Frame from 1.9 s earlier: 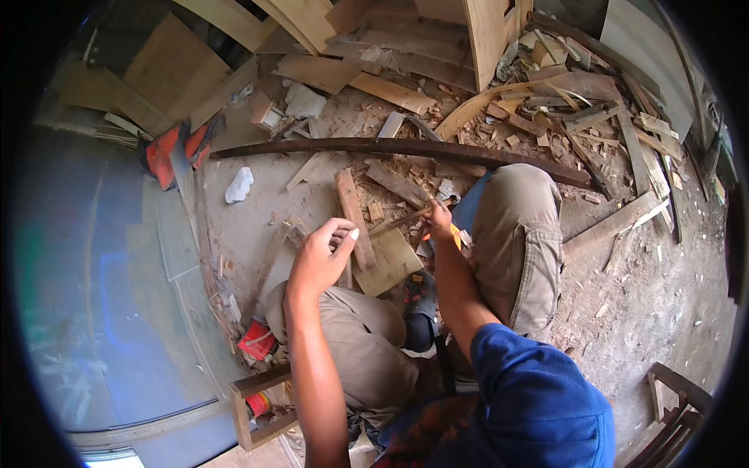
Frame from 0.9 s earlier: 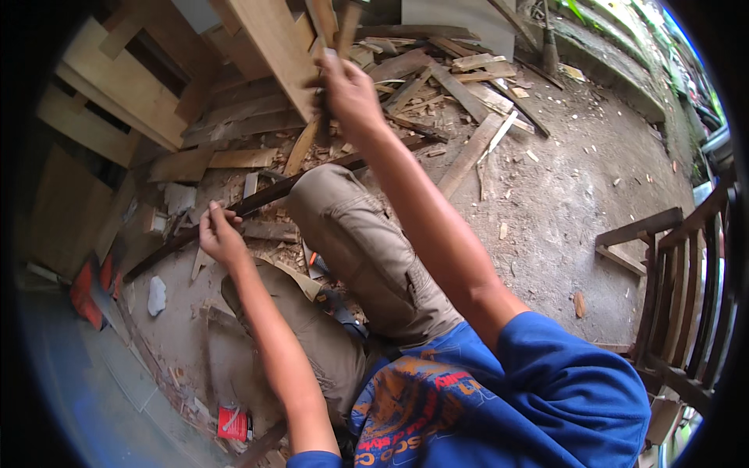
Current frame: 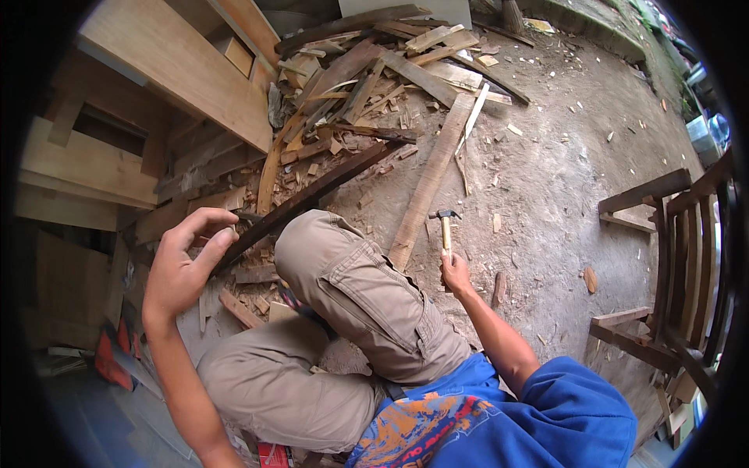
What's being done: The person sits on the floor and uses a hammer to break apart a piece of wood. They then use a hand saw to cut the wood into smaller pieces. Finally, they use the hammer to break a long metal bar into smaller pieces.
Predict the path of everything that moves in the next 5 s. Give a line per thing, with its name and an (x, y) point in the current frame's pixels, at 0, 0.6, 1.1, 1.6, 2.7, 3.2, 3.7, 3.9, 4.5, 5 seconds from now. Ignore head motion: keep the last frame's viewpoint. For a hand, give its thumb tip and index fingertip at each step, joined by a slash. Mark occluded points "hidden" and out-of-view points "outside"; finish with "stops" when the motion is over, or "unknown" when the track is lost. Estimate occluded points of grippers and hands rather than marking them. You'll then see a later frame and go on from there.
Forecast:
claw hammer with wooden handle: (446, 238) (445, 180) (425, 168) (443, 156) (497, 162) (503, 168) (503, 168) (503, 168) (503, 168) hidden
left hand: (230, 234)/(231, 220) (297, 215)/(294, 197) (266, 225)/(264, 218) (271, 218)/(272, 214) (257, 232)/(256, 232) (202, 282)/(201, 273) (200, 362)/(197, 350) (215, 361)/(215, 356) (201, 385)/(206, 385) (179, 410)/(190, 408)
right hand: (441, 251)/(442, 263) (436, 191)/(436, 200) (418, 164)/(415, 170) (435, 149)/(433, 152) (479, 174)/(479, 183) (404, 132)/(409, 138) (204, 244)/(209, 234) (310, 285)/(309, 271) (286, 314)/(289, 306) (277, 328)/(281, 317)

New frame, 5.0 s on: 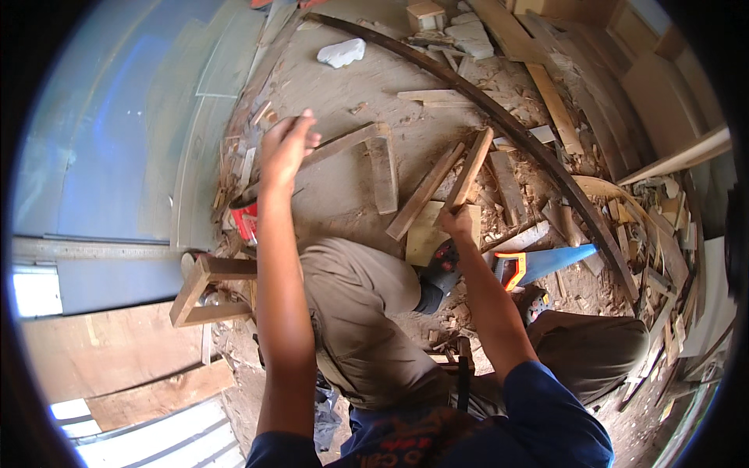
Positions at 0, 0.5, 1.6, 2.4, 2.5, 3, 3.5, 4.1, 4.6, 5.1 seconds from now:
long weathered plank with a nail in its end: (328, 150) (328, 150) (328, 150) (328, 150) (328, 150) (317, 134) (174, 194) hidden (267, 414) (305, 430)
shorter thick brown plank: hidden hidden hidden (357, 258) (357, 258) (357, 258) (347, 246) (306, 187) (324, 314) (348, 327)
left hand: (311, 111)/(315, 124) (355, 150)/(351, 156) (320, 211)/(317, 211) (303, 162)/(311, 174) (290, 163)/(300, 169) (284, 146)/(283, 146) (245, 197)/(232, 185) (146, 225)/(156, 203) (183, 168)/(228, 136) (253, 184)/(284, 163)
right hand: (440, 208)/(450, 207) (466, 208)/(488, 196) (410, 163)/(426, 158) (526, 188)/(530, 192) (502, 186)/(507, 184) (385, 232)/(390, 221) (378, 277)/(372, 252) (366, 242)/(375, 188) (371, 331)/(378, 281) (361, 357)/(378, 290)

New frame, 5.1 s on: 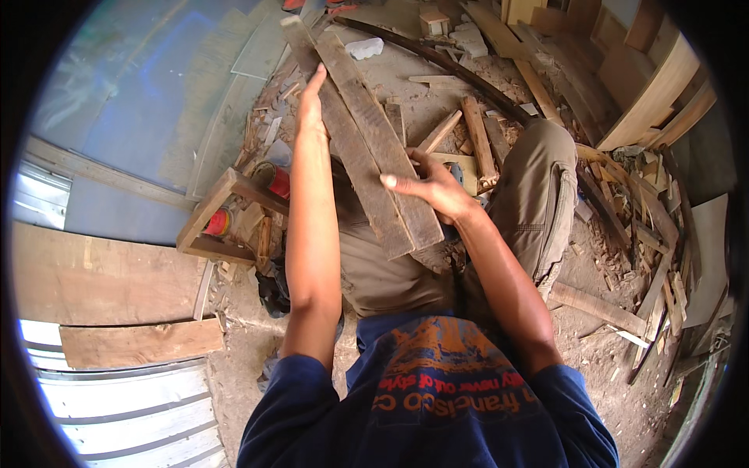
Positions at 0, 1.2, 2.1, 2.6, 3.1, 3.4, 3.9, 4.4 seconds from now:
long weathered plank with a nail in its end: (349, 140) (360, 138) (334, 116) (317, 101) (374, 162) (364, 158) (354, 156) (328, 84)
shorter thick brown plank: (380, 138) (396, 139) (377, 117) (374, 113) (402, 132) (396, 132) (390, 138) (386, 130)
left hand: (324, 62)/(339, 68) (360, 103)/(362, 107) (349, 113)/(349, 107) (344, 117)/(346, 103) (317, 105)/(332, 106) (311, 108)/(325, 111) (321, 102)/(341, 103) (333, 104)/(362, 88)
right hand: (386, 178)/(398, 154) (414, 196)/(423, 164) (415, 192)/(424, 147) (414, 195)/(426, 150) (450, 106)/(439, 138) (432, 110)/(418, 134) (414, 122)/(404, 160) (403, 152)/(406, 155)

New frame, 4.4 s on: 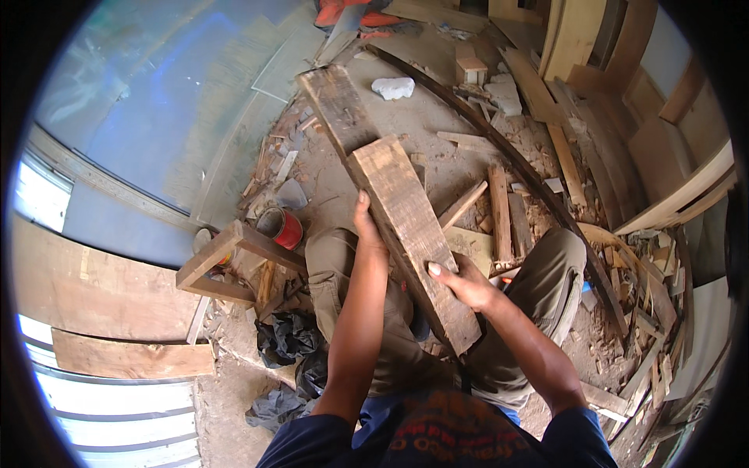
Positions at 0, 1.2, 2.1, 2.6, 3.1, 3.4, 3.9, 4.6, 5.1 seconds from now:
long weathered plank with a nail in its end: (355, 152) (383, 84) (374, 102) (397, 129) (449, 155) (458, 151) (493, 175) (489, 182) (464, 171)
shorter thick brown plank: (415, 240) (402, 211) (393, 224) (413, 234) (439, 248) (444, 253) (464, 284) (460, 287) (448, 281)
machete with wooden handle: hidden hidden (566, 257) (566, 255) (549, 268) (605, 200) (473, 224) (480, 233) (514, 231)
left hand: (359, 191)/(394, 167) (401, 195)/(389, 161) (384, 212)/(372, 175) (414, 237)/(397, 195) (450, 249)/(433, 204) (458, 255)/(439, 203) (475, 294)/(462, 229) (470, 304)/(453, 235) (460, 296)/(443, 228)
right hand: (429, 266)/(429, 252) (594, 238)/(591, 225) (505, 278)/(518, 279) (559, 267)/(569, 257) (543, 300)/(542, 306) (586, 275)/(590, 276) (562, 257)/(567, 232) (578, 247)/(574, 236) (597, 256)/(597, 237)

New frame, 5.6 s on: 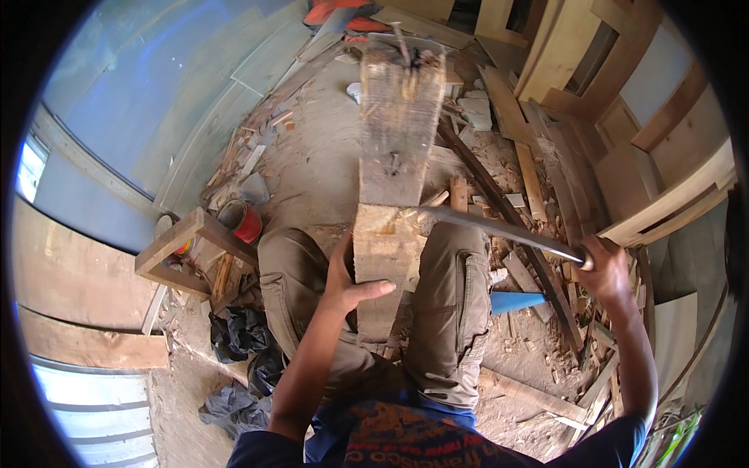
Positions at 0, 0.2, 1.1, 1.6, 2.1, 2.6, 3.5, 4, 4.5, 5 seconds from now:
long weathered plank with a nail in its end: (396, 170) (379, 163) (422, 180) (345, 146) (386, 155) (430, 152) (401, 218) (453, 242) (467, 279) (458, 282)
shorter thick brown plank: (384, 267) (322, 256) (380, 278) (289, 251) (468, 266) (393, 254) (389, 231) (362, 179) (327, 229) (327, 221)
machete with wooden handle: (503, 230) (572, 218) (440, 233) (567, 258) (502, 297) (508, 291) stops
left hand: (389, 287)/(377, 224) (381, 279)/(371, 219) (402, 298)/(391, 231) (357, 261)/(348, 206) (381, 256)/(371, 209) (400, 248)/(401, 207) (385, 244)/(381, 234) (368, 198)/(355, 177) (347, 255)/(346, 224) (371, 265)/(369, 239)
right hand: (580, 259)/(582, 246) (582, 271)/(591, 263) (530, 265)/(535, 237) (569, 286)/(575, 284) (493, 319)/(508, 313) (453, 206)/(451, 190) (395, 241)/(405, 232) (462, 234)/(467, 234) (493, 263)/(491, 261) (491, 265)/(481, 266)

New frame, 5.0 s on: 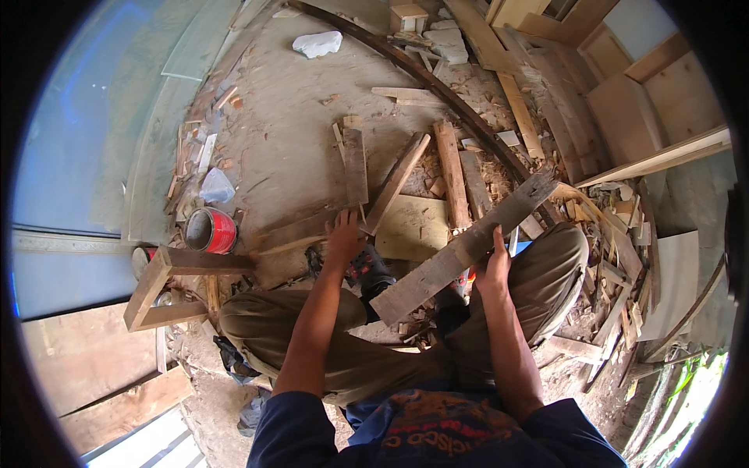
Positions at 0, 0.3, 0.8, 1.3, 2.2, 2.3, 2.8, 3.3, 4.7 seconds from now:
long weathered plank with a nail in its end: (465, 249) (465, 252) (454, 253) (454, 251) (456, 253) (458, 255) (450, 245) (436, 240) (478, 259)
shorter thick brown plank: (304, 229) (302, 232) (297, 236) (293, 208) (286, 202) stops
narrow squared wood batten: (396, 183) (396, 183) (396, 183) (396, 183) (391, 175) (399, 169) (350, 171) (324, 182) (370, 157)
left hand: (363, 239)/(354, 210) (345, 231)/(336, 205) (330, 237)/(328, 214) (327, 214)/(307, 201) (355, 215)/(346, 195) (351, 208)/(344, 186) (327, 236)/(312, 220) (335, 240)/(312, 234) (377, 209)/(358, 207)
right hand: (500, 228)/(488, 226) (499, 229)/(485, 229) (483, 226)/(475, 225) (483, 225)/(473, 225) (487, 233)/(478, 233) (487, 233)/(476, 233) (476, 223)/(465, 224) (462, 221)/(453, 221) (509, 247)/(496, 245)

